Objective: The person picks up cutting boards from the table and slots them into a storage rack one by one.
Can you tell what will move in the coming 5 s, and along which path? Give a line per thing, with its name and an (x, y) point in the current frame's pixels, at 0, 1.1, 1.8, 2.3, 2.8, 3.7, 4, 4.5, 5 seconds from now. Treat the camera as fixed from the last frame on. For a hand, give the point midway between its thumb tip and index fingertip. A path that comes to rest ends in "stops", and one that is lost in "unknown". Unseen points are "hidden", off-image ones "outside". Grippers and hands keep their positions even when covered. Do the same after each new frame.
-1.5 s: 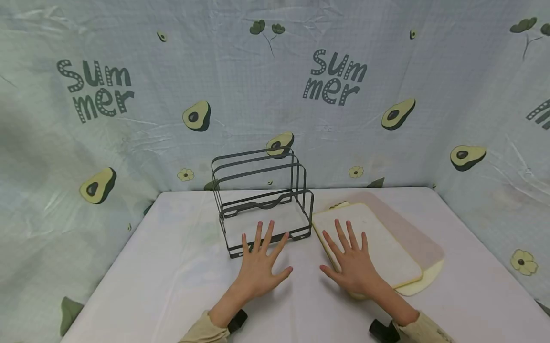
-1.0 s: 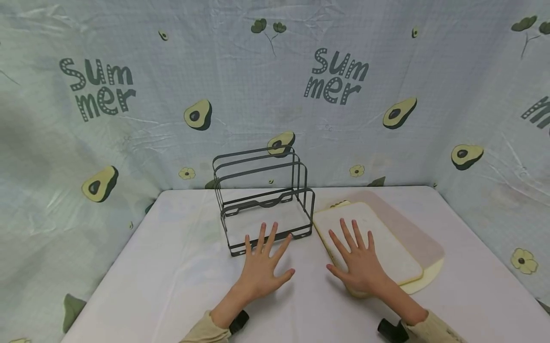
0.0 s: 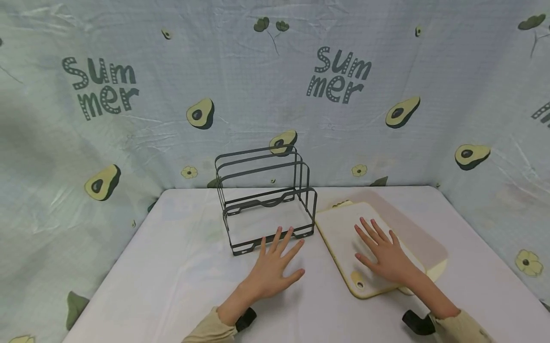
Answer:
white cutting board with yellow rim: (370, 245) (370, 245) (370, 245) (370, 245) (368, 246) (364, 252) (364, 253) (359, 249) (357, 249)
left hand: (300, 255) (320, 260) (328, 265) (336, 278) (339, 279) (323, 280) (320, 278) (303, 258) (294, 247)
right hand: (351, 240) (370, 215) (371, 198) (372, 192) (364, 192) (375, 197) (380, 197) (392, 206) (396, 218)

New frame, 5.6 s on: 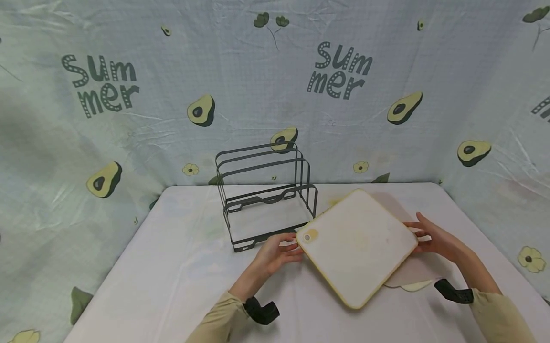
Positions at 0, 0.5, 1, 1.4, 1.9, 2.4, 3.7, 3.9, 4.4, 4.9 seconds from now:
white cutting board with yellow rim: (358, 244) (354, 238) (350, 226) (344, 211) (325, 196) (307, 179) (267, 117) (265, 110) (255, 111) (254, 113)
left hand: (291, 237) (289, 229) (285, 216) (278, 208) (258, 198) (236, 183) (204, 128) (202, 120) (197, 117) (197, 120)
right hand: (405, 220) (407, 222) (402, 216) (399, 207) (382, 197) (366, 182) (324, 132) (321, 129) (312, 129) (307, 132)

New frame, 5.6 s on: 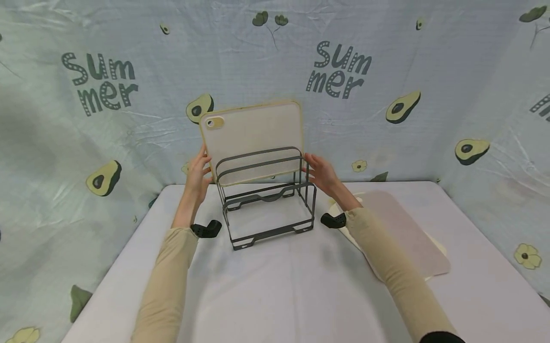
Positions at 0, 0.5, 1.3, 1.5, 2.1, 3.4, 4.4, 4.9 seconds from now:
white cutting board with yellow rim: (254, 144) (255, 152) (256, 166) (257, 165) (259, 171) stops
left hand: (204, 149) (205, 156) (209, 170) (209, 171) (211, 176) (202, 193) (242, 220) (306, 239)
right hand: (305, 155) (304, 162) (301, 175) (299, 178) (305, 179) (320, 196) (372, 226) (403, 230)

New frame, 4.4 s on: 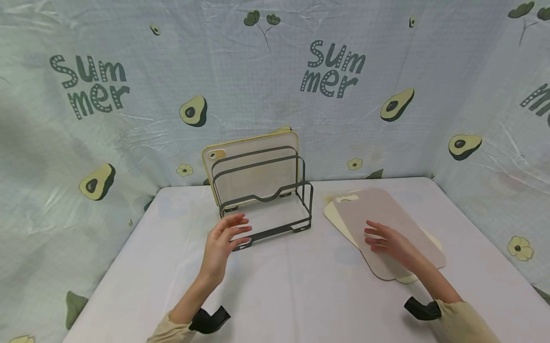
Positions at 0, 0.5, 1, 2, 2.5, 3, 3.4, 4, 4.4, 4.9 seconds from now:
pink cutting board: (389, 230) (389, 230) (389, 230) (389, 230) (386, 233) (381, 237) (378, 241) (369, 247) (365, 247) (362, 248)
left hand: (238, 221) (303, 238) (340, 258) (360, 261) (358, 259) (341, 254) (331, 252) (308, 242) (298, 240) (294, 239)
right hand: (368, 224) (399, 227) (416, 223) (410, 196) (406, 196) unknown

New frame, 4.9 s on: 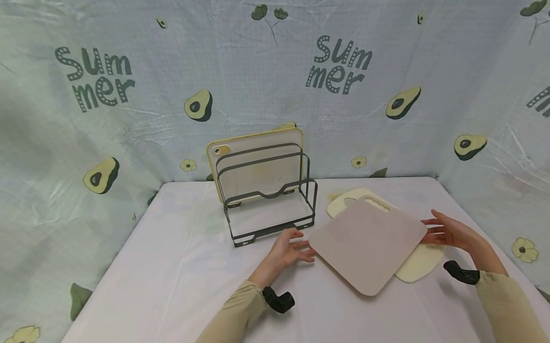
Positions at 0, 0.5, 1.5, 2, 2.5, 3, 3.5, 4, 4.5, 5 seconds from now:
pink cutting board: (368, 243) (363, 245) (360, 241) (356, 228) (351, 212) (336, 199) (307, 185) (279, 172) (266, 157) (256, 131)
left hand: (299, 235) (298, 236) (292, 230) (287, 216) (281, 207) (261, 195) (236, 185) (203, 170) (186, 153) (173, 126)
right hand: (417, 219) (416, 223) (414, 225) (415, 218) (411, 212) (395, 200) (372, 187) (346, 177) (335, 165) (327, 146)

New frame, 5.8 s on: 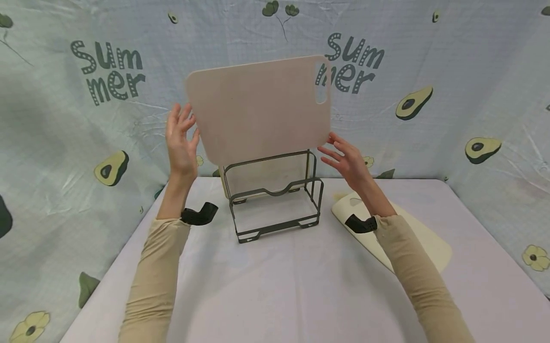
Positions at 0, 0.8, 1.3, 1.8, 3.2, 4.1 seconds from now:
pink cutting board: (261, 113) (261, 135) (264, 149) (266, 158) (270, 173) (269, 173)
left hand: (181, 111) (184, 130) (193, 144) (196, 155) (202, 173) (201, 174)
right hand: (327, 136) (323, 151) (321, 165) (319, 173) (317, 189) (317, 189)

